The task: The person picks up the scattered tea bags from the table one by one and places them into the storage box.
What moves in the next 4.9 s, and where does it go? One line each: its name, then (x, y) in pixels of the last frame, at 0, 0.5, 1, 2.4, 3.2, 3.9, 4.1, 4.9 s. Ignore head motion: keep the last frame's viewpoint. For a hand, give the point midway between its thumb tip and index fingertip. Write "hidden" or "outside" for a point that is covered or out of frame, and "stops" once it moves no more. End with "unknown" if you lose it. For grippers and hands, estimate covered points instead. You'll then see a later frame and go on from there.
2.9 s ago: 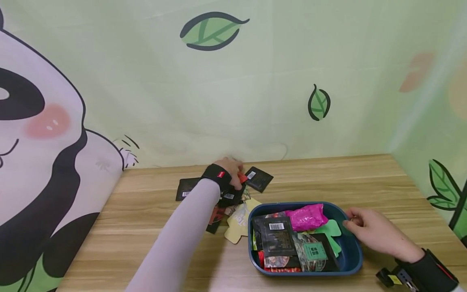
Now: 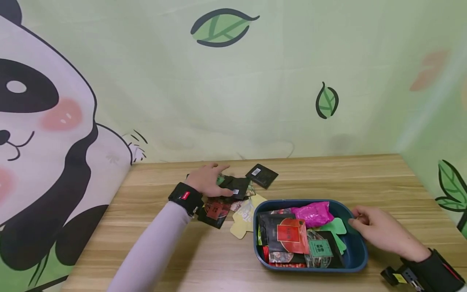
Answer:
black tea bag with green label: (220, 179) (219, 177) (219, 176) (220, 181) (257, 186) (328, 230) (323, 237) (323, 237)
left hand: (229, 176) (223, 176) (221, 178) (222, 184) (258, 188) (328, 231) (329, 231) (236, 185)

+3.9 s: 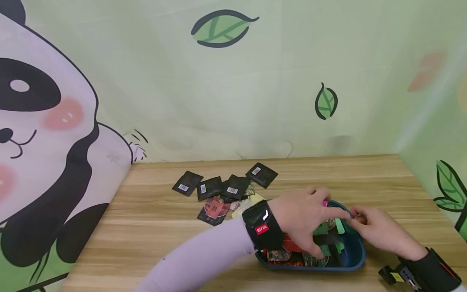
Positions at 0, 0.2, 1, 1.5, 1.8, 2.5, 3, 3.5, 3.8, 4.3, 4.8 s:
black tea bag with barcode: (188, 183) (188, 183) (188, 183) (194, 180) (194, 179) (194, 181) (195, 181) (212, 175) (239, 174) (286, 201) (287, 220)
left hand: (326, 230) (327, 230) (235, 184) (202, 175) (198, 176) (196, 181) (196, 180) (212, 173) (238, 173) (281, 196) (291, 204)

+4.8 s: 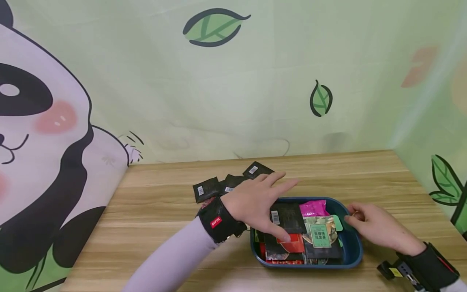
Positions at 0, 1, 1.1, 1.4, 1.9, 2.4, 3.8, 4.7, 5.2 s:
black tea bag with barcode: (207, 190) (215, 188) (214, 188) (212, 187) (211, 188) (211, 189) (253, 199) (290, 243) (290, 243)
left hand: (288, 202) (223, 181) (221, 181) (217, 181) (213, 183) (211, 189) (252, 194) (285, 219) (261, 190)

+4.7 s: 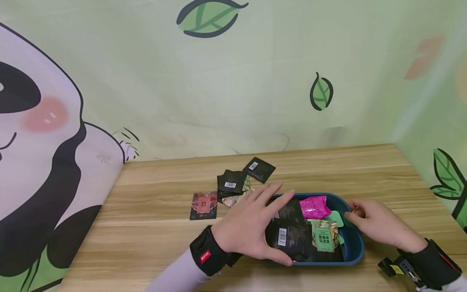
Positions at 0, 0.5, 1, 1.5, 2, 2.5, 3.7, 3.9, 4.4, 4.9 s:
black tea bag with barcode: (233, 182) (236, 181) (239, 180) (238, 180) (239, 180) (239, 181) (245, 178) (247, 177) (249, 175) (257, 173)
left hand: (285, 217) (261, 187) (242, 173) (238, 176) (235, 178) (235, 179) (244, 172) (245, 173) (244, 173) (254, 172)

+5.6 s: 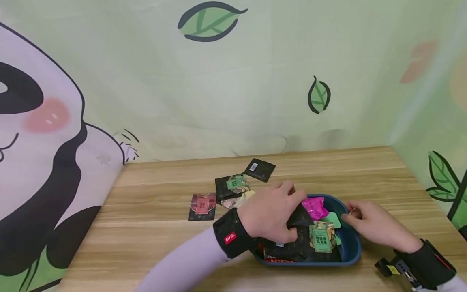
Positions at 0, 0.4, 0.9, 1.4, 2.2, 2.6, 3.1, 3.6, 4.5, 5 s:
black tea bag with barcode: (298, 217) (290, 234) stops
black tea bag with salmon-pink label: (202, 206) (202, 206) (202, 206) (208, 210) (207, 208) (208, 210) (213, 205) (238, 200) (292, 213) (287, 215)
left hand: (294, 208) (300, 222) (258, 206) (217, 202) (208, 205) (207, 208) (212, 205) (235, 198) (286, 209) (278, 199)

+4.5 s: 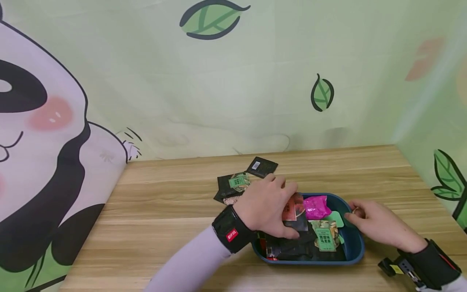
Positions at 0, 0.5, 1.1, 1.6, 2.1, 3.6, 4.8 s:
black tea bag with green label: (234, 183) (234, 183) (242, 183) (241, 183) (241, 182) (247, 184) (284, 219)
left hand: (289, 208) (280, 197) (249, 176) (240, 178) (237, 180) (241, 181) (277, 213)

